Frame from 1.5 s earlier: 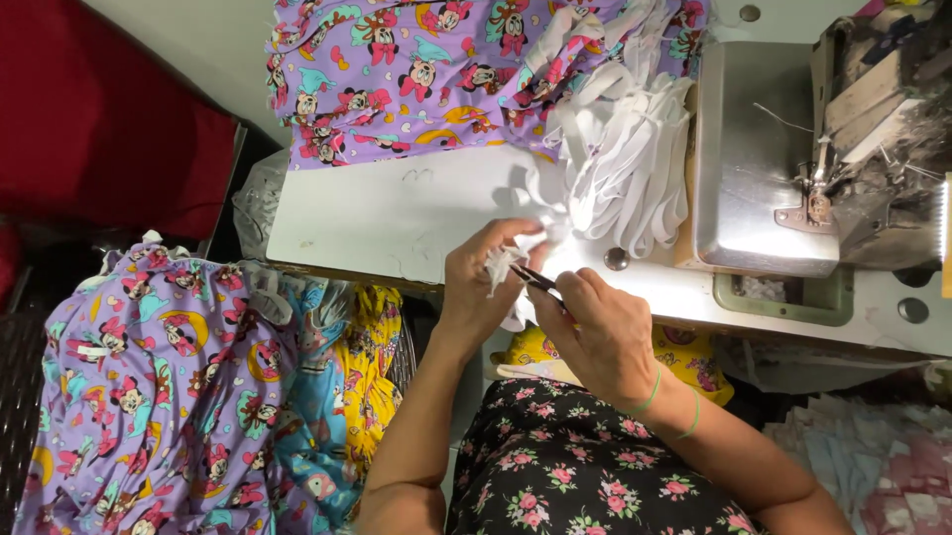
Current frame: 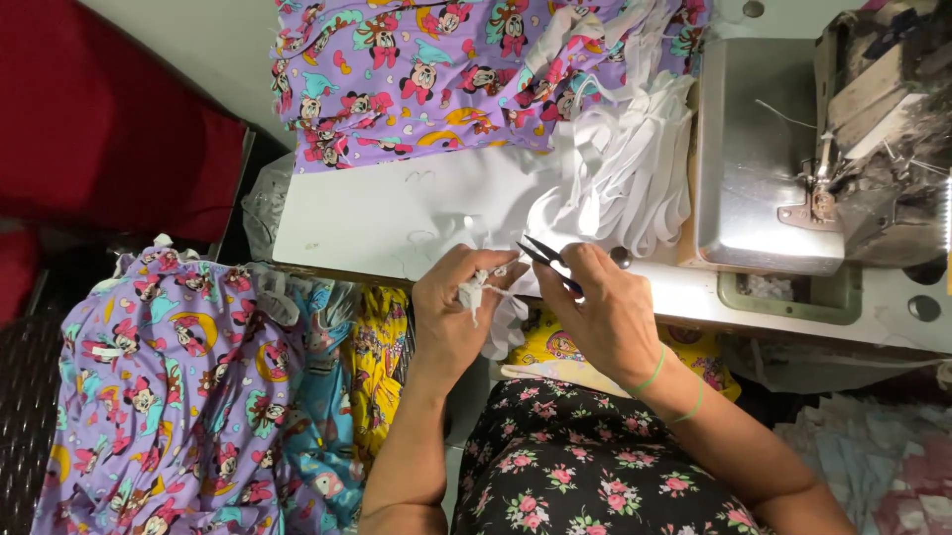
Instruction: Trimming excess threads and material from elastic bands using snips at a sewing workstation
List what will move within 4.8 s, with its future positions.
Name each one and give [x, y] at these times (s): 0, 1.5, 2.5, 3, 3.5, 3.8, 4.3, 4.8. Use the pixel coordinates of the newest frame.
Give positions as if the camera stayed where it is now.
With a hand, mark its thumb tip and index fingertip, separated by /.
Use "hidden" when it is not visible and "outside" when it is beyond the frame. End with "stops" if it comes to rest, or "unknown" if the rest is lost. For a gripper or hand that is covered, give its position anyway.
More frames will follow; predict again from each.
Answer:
black thread snips: [550, 263] [553, 272] [571, 258] [576, 269] [560, 270] [585, 275] [563, 278] [580, 271]
bunch of white elastic bands: [488, 291] [485, 286] [508, 289] [517, 278] [523, 281] [513, 277] [521, 290] [516, 288]
left hand: [511, 270]/[518, 258] [505, 286]/[506, 272] [532, 291]/[527, 268] [543, 272]/[538, 251] [554, 286]/[555, 233] [535, 274]/[537, 252] [556, 289]/[557, 251] [543, 294]/[538, 275]
right hand: [544, 274]/[563, 270] [539, 287]/[560, 280] [559, 269]/[579, 268] [569, 286]/[579, 288] [556, 286]/[575, 285] [575, 288]/[591, 289] [562, 294]/[574, 296] [569, 285]/[591, 285]

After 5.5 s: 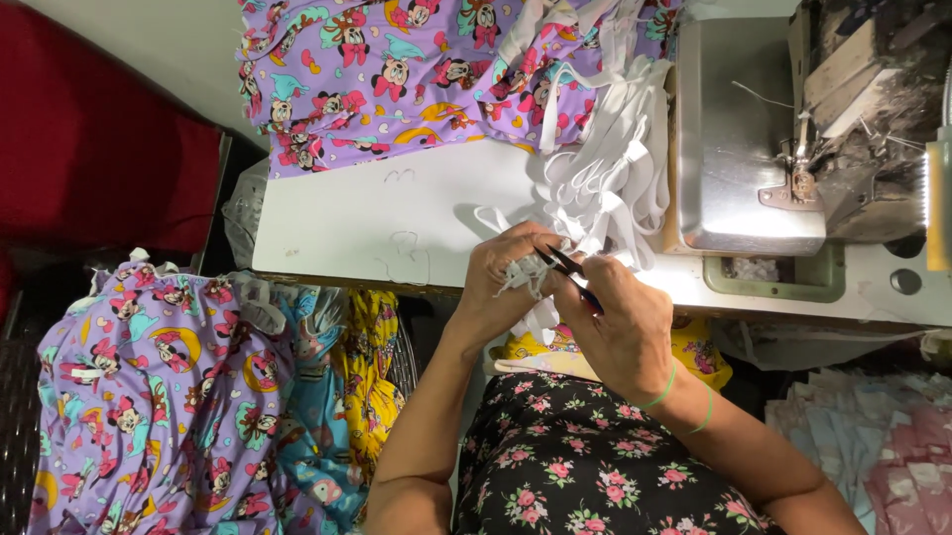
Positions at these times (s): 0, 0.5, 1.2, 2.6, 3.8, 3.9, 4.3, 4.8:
black thread snips: [565, 267] [591, 250] [673, 299] hidden hidden hidden [724, 340] [589, 255]
bunch of white elastic bands: [527, 276] [506, 272] [629, 343] outside hidden hidden hidden hidden
bunch of white elastic bands: [619, 156] [619, 156] [619, 156] [619, 156] [619, 156] [619, 156] [615, 171] [590, 198]
left hand: [572, 279]/[570, 248] [537, 265]/[537, 247] [672, 348]/[666, 325] outside [728, 313]/[730, 306] [671, 234]/[661, 214] [576, 199]/[575, 190] [572, 287]/[560, 252]
right hand: [558, 281]/[578, 282] [573, 262]/[599, 262] [624, 385]/[690, 283] outside unknown

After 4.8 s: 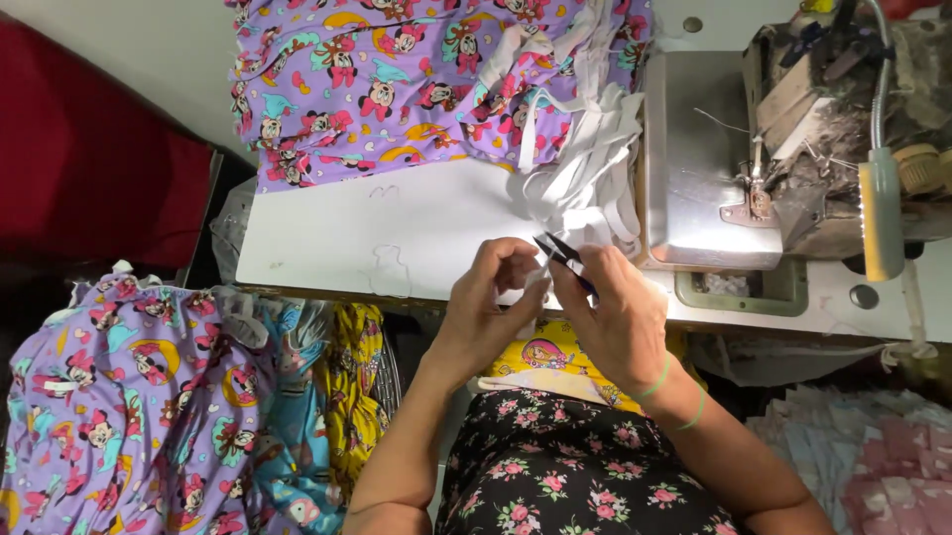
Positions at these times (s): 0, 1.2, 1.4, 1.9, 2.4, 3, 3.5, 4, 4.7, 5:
black thread snips: [564, 257] [554, 277] [567, 272] [541, 291] [565, 273] [571, 298] [547, 292] [564, 285] [594, 294] [621, 308]
bunch of white elastic bands: [568, 208] [534, 264] [514, 277] [526, 283] [513, 282] [509, 291] [518, 297] [505, 288] [453, 273] [436, 267]
left hand: [547, 286]/[536, 253] [536, 272]/[531, 256] [523, 273]/[516, 259] [541, 288]/[537, 251] [536, 286]/[521, 279] [522, 284]/[518, 271] [552, 305]/[544, 269] [521, 283]/[518, 275] [444, 258]/[450, 250] [415, 258]/[428, 234]
right hand: [554, 271]/[572, 267] [552, 292]/[559, 295] [554, 284]/[570, 282] [535, 306]/[553, 303] [550, 283]/[568, 283] [554, 311]/[573, 306] [541, 307]/[558, 309] [553, 293]/[568, 296] [571, 303]/[590, 302] [607, 305]/[616, 309]

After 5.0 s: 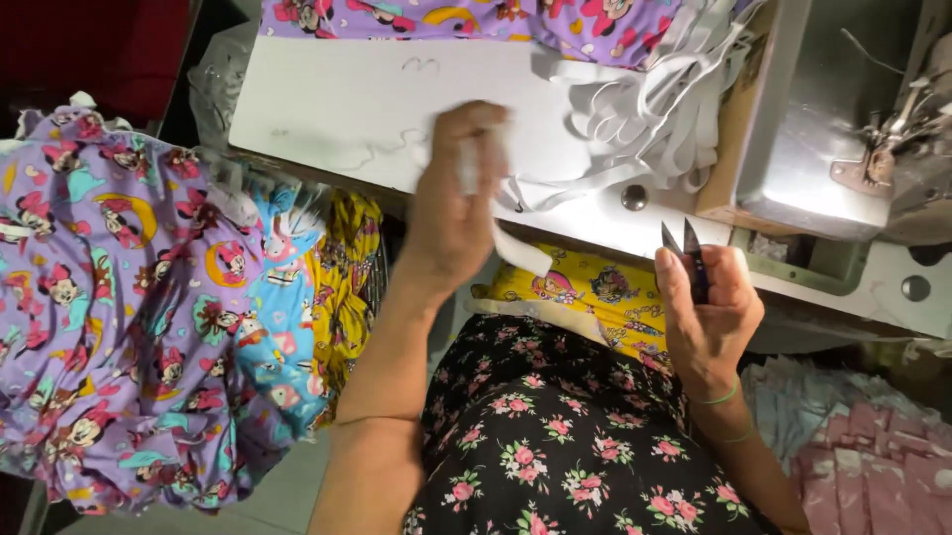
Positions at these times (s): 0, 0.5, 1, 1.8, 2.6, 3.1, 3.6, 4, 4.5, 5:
black thread snips: [690, 259] [698, 261] [699, 257] [640, 214] [656, 205] [622, 221] [629, 204] [618, 226] [602, 214] [614, 204]
bunch of white elastic bands: [485, 171] [615, 184] [619, 186] [556, 209] [577, 210] [581, 209] [560, 218] [565, 217] [548, 224] [544, 223]
left hand: [489, 152]/[507, 124] [613, 187]/[622, 175] [614, 179]/[626, 181] [579, 201]/[588, 200] [602, 202]/[612, 182] [611, 213]/[616, 175] [592, 237]/[589, 198] [594, 209]/[586, 187] [580, 235]/[575, 192] [576, 217]/[577, 195]
right hand: [675, 252]/[681, 259] [676, 251]/[686, 265] [676, 251]/[683, 259] [620, 229]/[643, 228] [634, 212]/[650, 217] [614, 234]/[622, 240] [612, 219]/[637, 222] [610, 245]/[617, 250] [587, 232]/[607, 227] [597, 219]/[618, 222]

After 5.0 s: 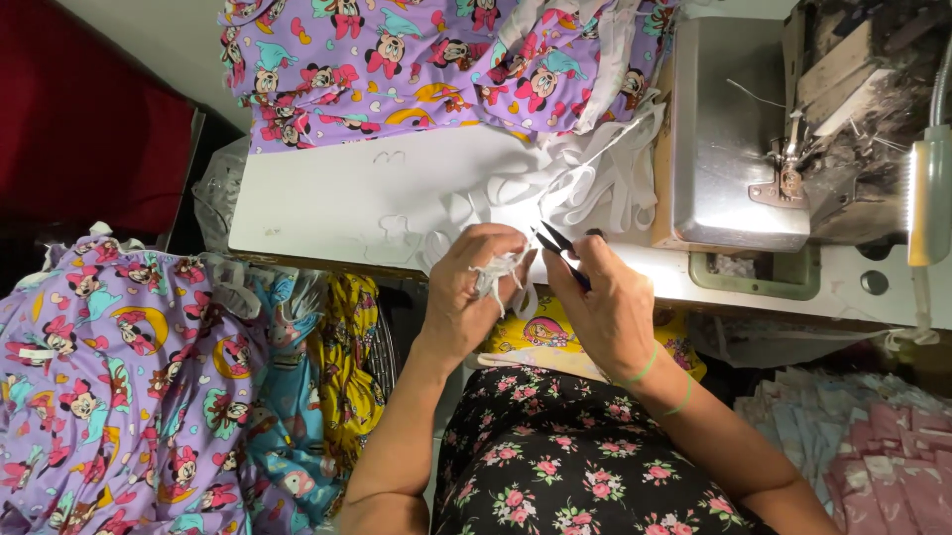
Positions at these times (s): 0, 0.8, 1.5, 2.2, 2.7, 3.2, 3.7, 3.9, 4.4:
black thread snips: [562, 248] [575, 247] [580, 249] [577, 257] [573, 250] [548, 271] [549, 238] [545, 250] [551, 237]
bunch of white elastic bands: [500, 275] [505, 271] [504, 275] [517, 266] [522, 272] [517, 269] [497, 271] [505, 262] [490, 256]
left hand: [526, 265]/[523, 247] [530, 264]/[531, 248] [533, 270]/[537, 249] [551, 261]/[543, 241] [546, 272]/[533, 249] [547, 263]/[538, 248] [521, 276]/[512, 256] [537, 270]/[521, 241] [515, 248]/[509, 235]
right hand: [550, 264]/[569, 263] [559, 257]/[574, 258] [566, 260]/[584, 264] [569, 277]/[577, 281] [561, 264]/[580, 263] [547, 285]/[559, 290] [536, 252]/[560, 251] [537, 263]/[557, 262] [543, 258]/[561, 258]

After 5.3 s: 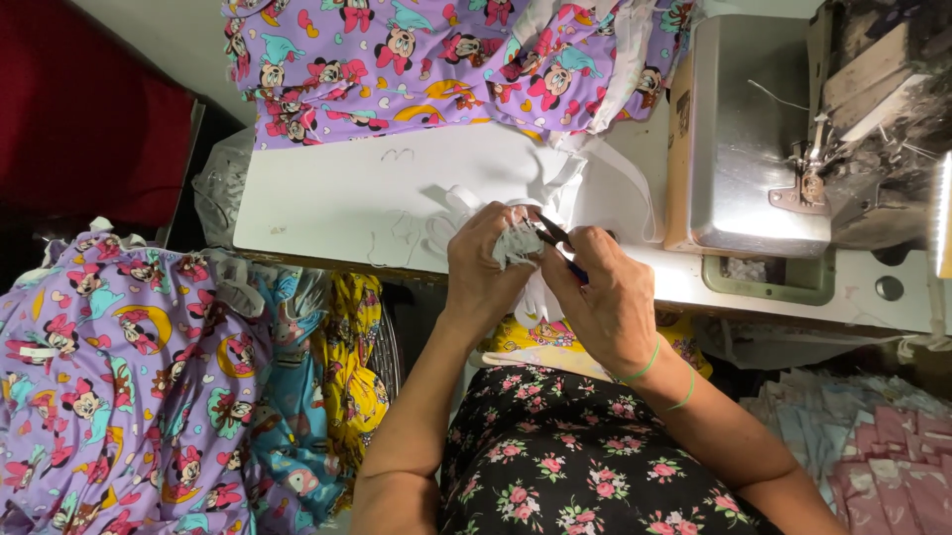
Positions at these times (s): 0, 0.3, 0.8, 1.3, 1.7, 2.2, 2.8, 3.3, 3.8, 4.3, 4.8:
black thread snips: [556, 238] [582, 235] [566, 234] [567, 240] [586, 233] [575, 228] [574, 232] [591, 223] [555, 229] [549, 222] [539, 200]
bunch of white elastic bands: [519, 247] [514, 248] [525, 247] [528, 241] [517, 243] [529, 240] [532, 236] [514, 236] [472, 231] [470, 217] [468, 219]
left hand: [542, 247]/[540, 230] [542, 235]/[536, 222] [559, 258]/[540, 229] [558, 244]/[556, 203] [549, 231]/[545, 217] [548, 250]/[544, 222] [560, 241]/[566, 205] [548, 231]/[532, 228] [501, 232]/[497, 227] [498, 220]/[497, 208] [497, 235]/[493, 207]
right hand: [547, 254]/[565, 258] [569, 245]/[579, 255] [557, 248]/[575, 248] [558, 255]/[574, 261] [568, 242]/[592, 248] [559, 239]/[580, 242] [557, 244]/[574, 244] [585, 234]/[588, 246] [541, 236]/[555, 241] [537, 234]/[551, 235] [532, 202]/[539, 214]

